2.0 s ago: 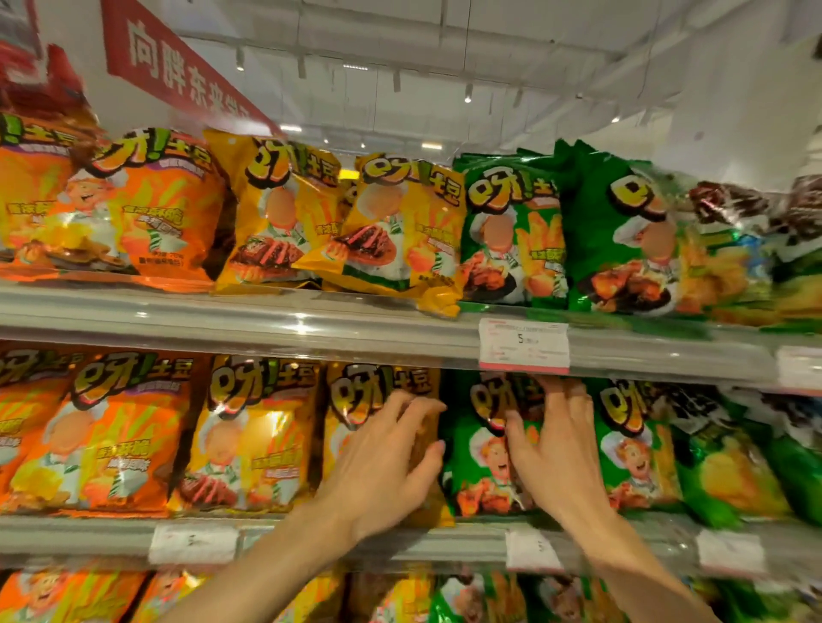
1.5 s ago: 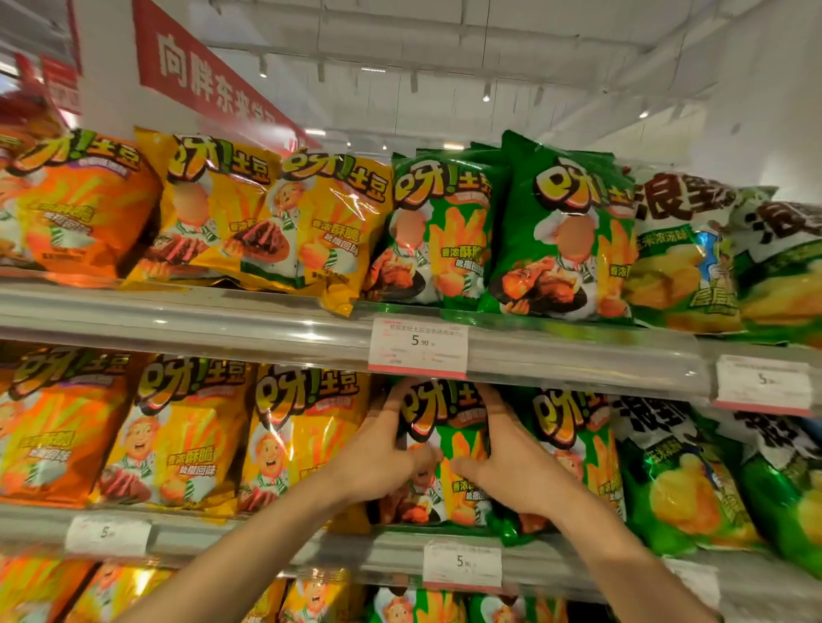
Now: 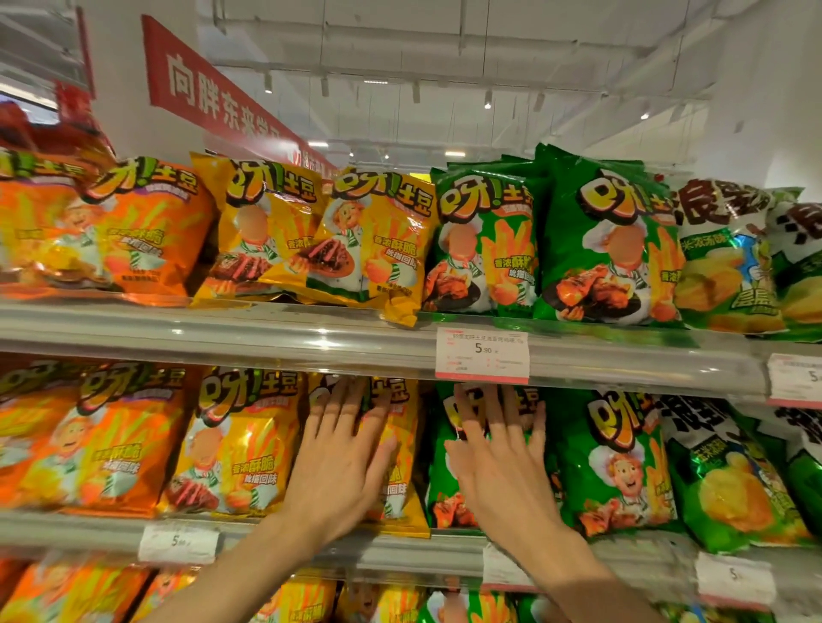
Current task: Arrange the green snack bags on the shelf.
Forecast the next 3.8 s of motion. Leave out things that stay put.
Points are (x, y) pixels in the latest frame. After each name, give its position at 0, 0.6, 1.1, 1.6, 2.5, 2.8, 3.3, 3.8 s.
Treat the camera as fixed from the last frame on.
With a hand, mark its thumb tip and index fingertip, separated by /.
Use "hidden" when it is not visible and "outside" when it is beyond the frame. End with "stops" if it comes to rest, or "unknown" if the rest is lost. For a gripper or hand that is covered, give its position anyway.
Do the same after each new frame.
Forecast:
left hand: (389, 436)/(382, 401) (391, 435)/(384, 392) (518, 456)/(508, 414) (668, 469)/(601, 385) (641, 455)/(580, 379) (638, 470)/(580, 385) (645, 467)/(581, 377) (666, 485)/(582, 369)
right hand: (456, 443)/(466, 413) (440, 441)/(452, 397) (574, 440)/(578, 404) (645, 461)/(656, 388) (636, 475)/(647, 394) (638, 478)/(660, 394) (635, 458)/(646, 399) (637, 466)/(646, 387)

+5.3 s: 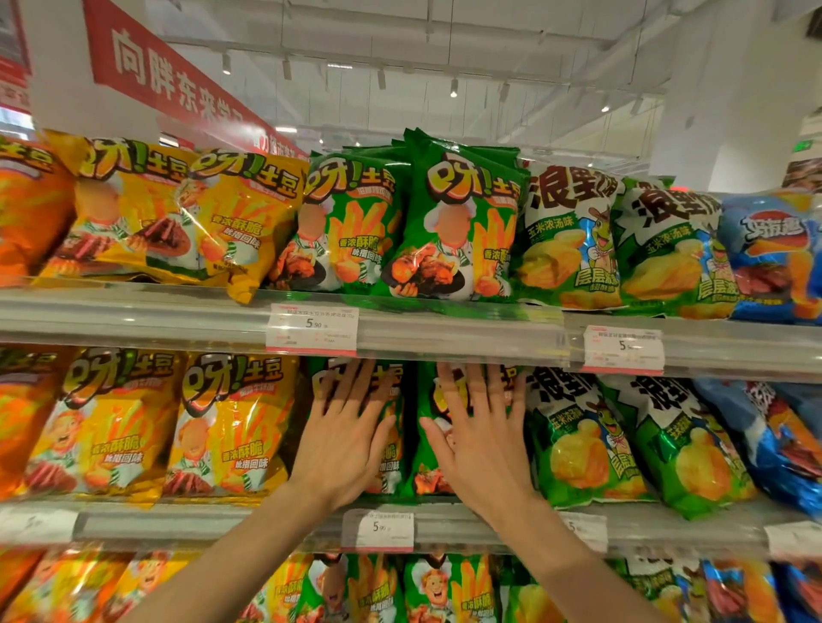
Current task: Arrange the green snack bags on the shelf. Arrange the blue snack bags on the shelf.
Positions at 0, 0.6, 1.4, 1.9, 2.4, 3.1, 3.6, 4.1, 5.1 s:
green potato stick snack bag: (355, 428) (350, 428) (336, 430) stops
green potato stick snack bag: (467, 430) (466, 432) (459, 432) (459, 432) (459, 432) (459, 432) (456, 431) (453, 431) (438, 434)
green and white corn chip bag: (581, 437) (581, 437) (585, 438) (582, 439) (592, 436) (624, 440) (593, 440) (581, 437) (604, 438)
green and white corn chip bag: (685, 444) (685, 444) (694, 438) (724, 440) (714, 441) stops
left hand: (389, 417)/(385, 376) (386, 415)/(381, 381) (604, 429)/(560, 376) (592, 429)/(552, 376) (613, 429)/(568, 368) (621, 406)/(582, 357) (542, 437)/(539, 394) (523, 427)/(510, 379) (737, 428)/(673, 376)
right hand: (425, 417)/(448, 366) (451, 412)/(471, 359) (649, 451)/(637, 414) (644, 440)/(633, 410) (618, 454)/(598, 374) (644, 468)/(641, 365) (607, 451)/(610, 366) (561, 430)/(565, 390) (732, 427)/(721, 397)

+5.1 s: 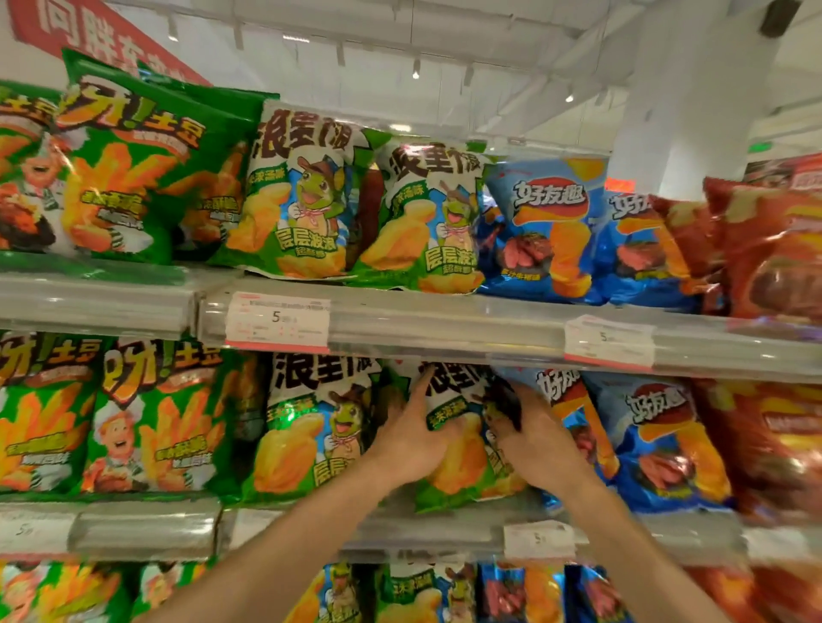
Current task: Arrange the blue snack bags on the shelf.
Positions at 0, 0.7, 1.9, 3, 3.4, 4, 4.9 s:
green and white corn chip bag: (467, 434) (451, 437) (442, 429) (447, 435) (455, 433) stops
left hand: (473, 417)/(436, 359) (452, 425)/(419, 354) (352, 414)/(343, 376) (447, 427)/(442, 384) (582, 433)/(546, 365) (587, 430)/(560, 374) (591, 447)/(554, 365)
right hand: (497, 416)/(501, 384) (463, 443)/(475, 365) (439, 417)/(469, 368) (528, 402)/(550, 375) (592, 434)/(585, 405) (603, 439)/(594, 389) (600, 450)/(585, 369)

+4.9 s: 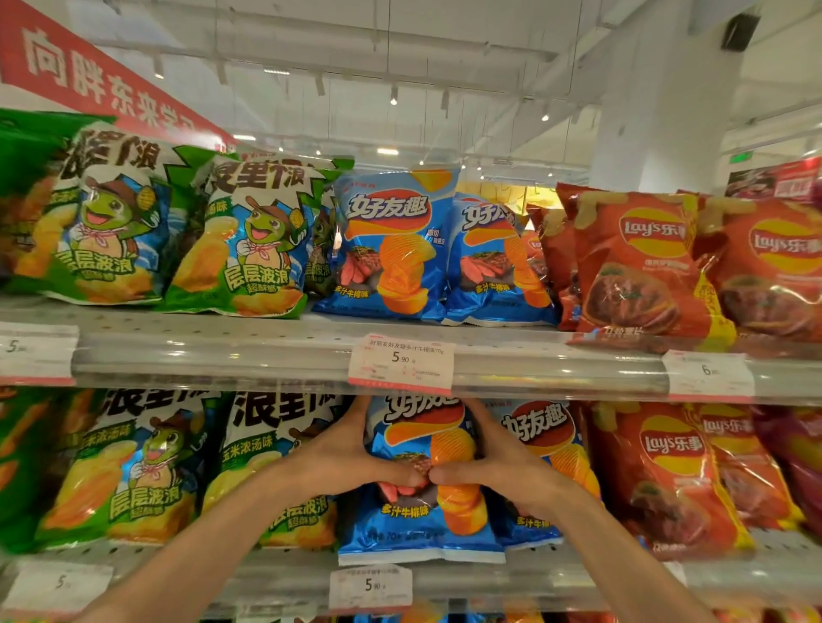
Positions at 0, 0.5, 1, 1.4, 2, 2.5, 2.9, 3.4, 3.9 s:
blue chip bag: (419, 475) (432, 469) (407, 469) (402, 470) (420, 468) stops
left hand: (416, 479)/(398, 387) (400, 453)/(380, 381) (320, 447)/(311, 404) (327, 454)/(318, 403) (464, 473)/(454, 433) (509, 482)/(496, 444) (559, 486)/(523, 398) (542, 489)/(516, 402) (448, 460)/(435, 410)
right hand: (427, 482)/(438, 391) (426, 470)/(446, 386) (374, 468)/(401, 407) (365, 471)/(392, 414) (558, 446)/(568, 417) (546, 447)/(556, 406) (566, 442)/(558, 402) (567, 448)/(562, 405) (498, 463)/(505, 428)

